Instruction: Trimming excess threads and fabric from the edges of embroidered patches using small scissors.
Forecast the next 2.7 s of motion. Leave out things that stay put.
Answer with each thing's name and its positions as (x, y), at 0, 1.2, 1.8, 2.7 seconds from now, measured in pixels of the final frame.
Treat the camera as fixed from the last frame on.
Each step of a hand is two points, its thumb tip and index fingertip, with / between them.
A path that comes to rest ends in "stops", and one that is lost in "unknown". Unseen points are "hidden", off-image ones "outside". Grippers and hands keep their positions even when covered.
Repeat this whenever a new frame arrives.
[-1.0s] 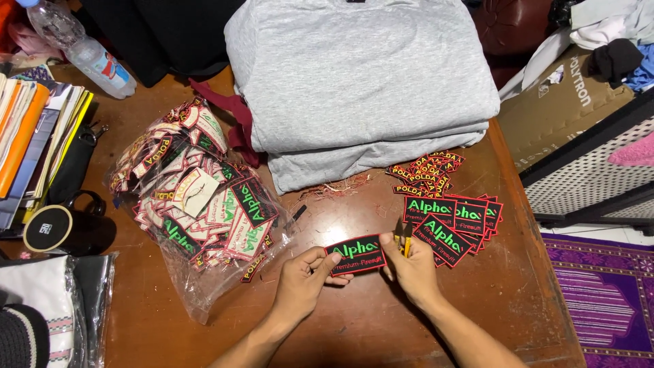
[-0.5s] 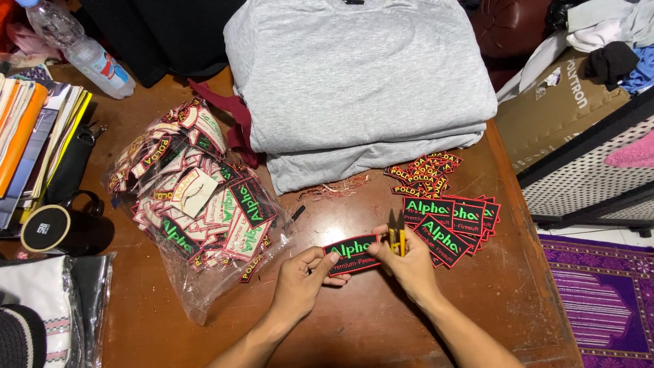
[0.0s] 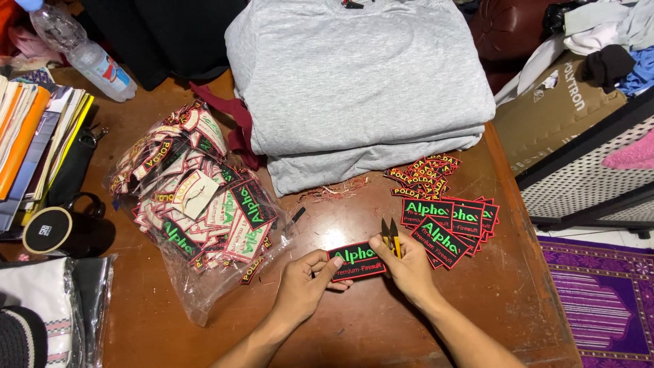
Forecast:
black Alpha patch with red border: (358, 262) (354, 277) (342, 292) (378, 242)
small yellow thread snips: (391, 240) (393, 252) (383, 259) (426, 233)
left hand: (340, 260)/(343, 268) (342, 264)/(347, 267) (349, 269)/(345, 279) (327, 249)/(332, 249)
right hand: (372, 241)/(372, 247) (367, 252)/(369, 259) (357, 262)/(357, 269) (399, 229)/(400, 233)

